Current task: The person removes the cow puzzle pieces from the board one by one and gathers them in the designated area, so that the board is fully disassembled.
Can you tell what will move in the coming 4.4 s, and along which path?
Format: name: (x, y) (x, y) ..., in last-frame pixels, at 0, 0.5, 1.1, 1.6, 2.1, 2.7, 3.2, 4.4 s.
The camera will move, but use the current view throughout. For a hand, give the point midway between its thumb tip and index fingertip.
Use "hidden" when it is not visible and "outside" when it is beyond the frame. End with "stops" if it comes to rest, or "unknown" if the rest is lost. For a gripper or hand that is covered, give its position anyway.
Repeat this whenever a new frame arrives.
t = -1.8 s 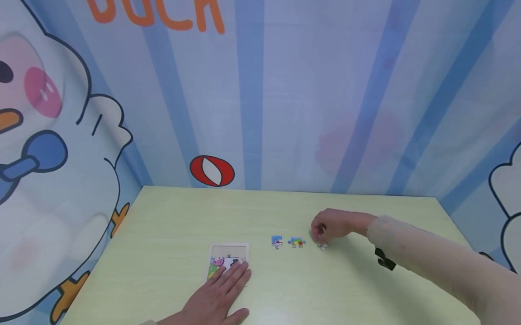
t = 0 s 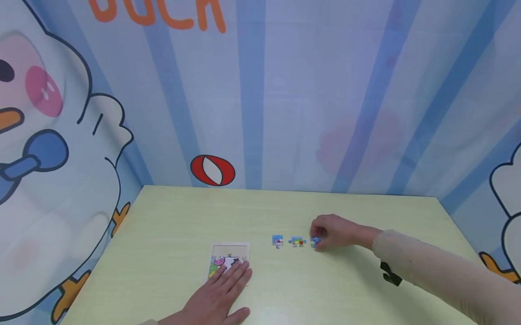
right hand: (310, 237) (300, 231) (264, 230) (243, 234) (226, 241) (220, 249) stops

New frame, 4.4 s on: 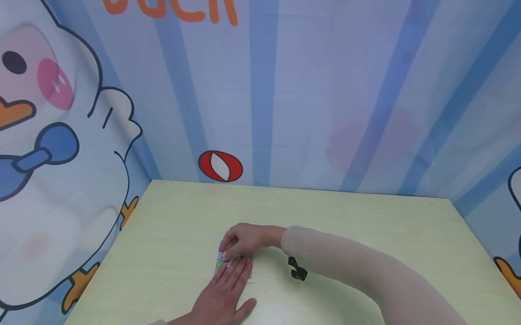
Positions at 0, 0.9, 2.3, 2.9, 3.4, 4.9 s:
pink cow snout puzzle piece: (222, 256) (222, 258) (262, 246) (280, 246) (287, 250) (284, 254)
right hand: (225, 249) (223, 249) (258, 235) (276, 236) (282, 240) (284, 247)

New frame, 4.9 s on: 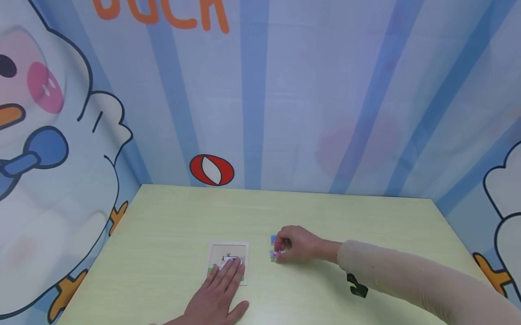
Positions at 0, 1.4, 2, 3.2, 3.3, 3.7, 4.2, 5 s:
right hand: (276, 249) (277, 248) (265, 240) (230, 246) stops

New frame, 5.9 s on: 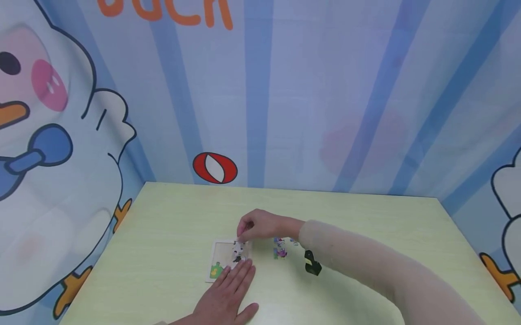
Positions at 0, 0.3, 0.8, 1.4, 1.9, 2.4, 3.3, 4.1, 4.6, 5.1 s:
white spotted cow body puzzle piece: (239, 246) (249, 245) (266, 241) (288, 244) (296, 251) (299, 254) stops
right hand: (241, 234) (250, 230) (266, 228) (286, 231) (294, 237) (297, 239) (296, 245) (294, 250) stops

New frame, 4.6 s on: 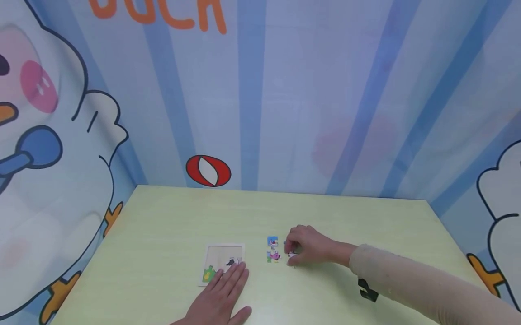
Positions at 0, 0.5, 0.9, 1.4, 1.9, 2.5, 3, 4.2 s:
left hand: (250, 278) (249, 278) (250, 277) (244, 281) (241, 288) stops
right hand: (286, 251) (284, 250) (266, 243) (244, 239) (235, 249) (235, 252) (234, 256) (236, 248)

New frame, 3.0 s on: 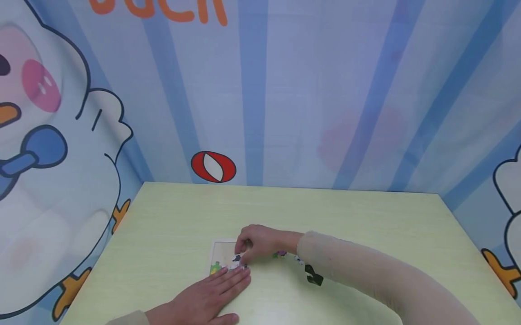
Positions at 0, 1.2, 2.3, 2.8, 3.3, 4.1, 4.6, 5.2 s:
black and white cow rear puzzle piece: (239, 260) (243, 253) (277, 243) (292, 241) (307, 244) (317, 253) stops
right hand: (240, 251) (242, 244) (275, 233) (289, 231) (302, 232) (310, 242) stops

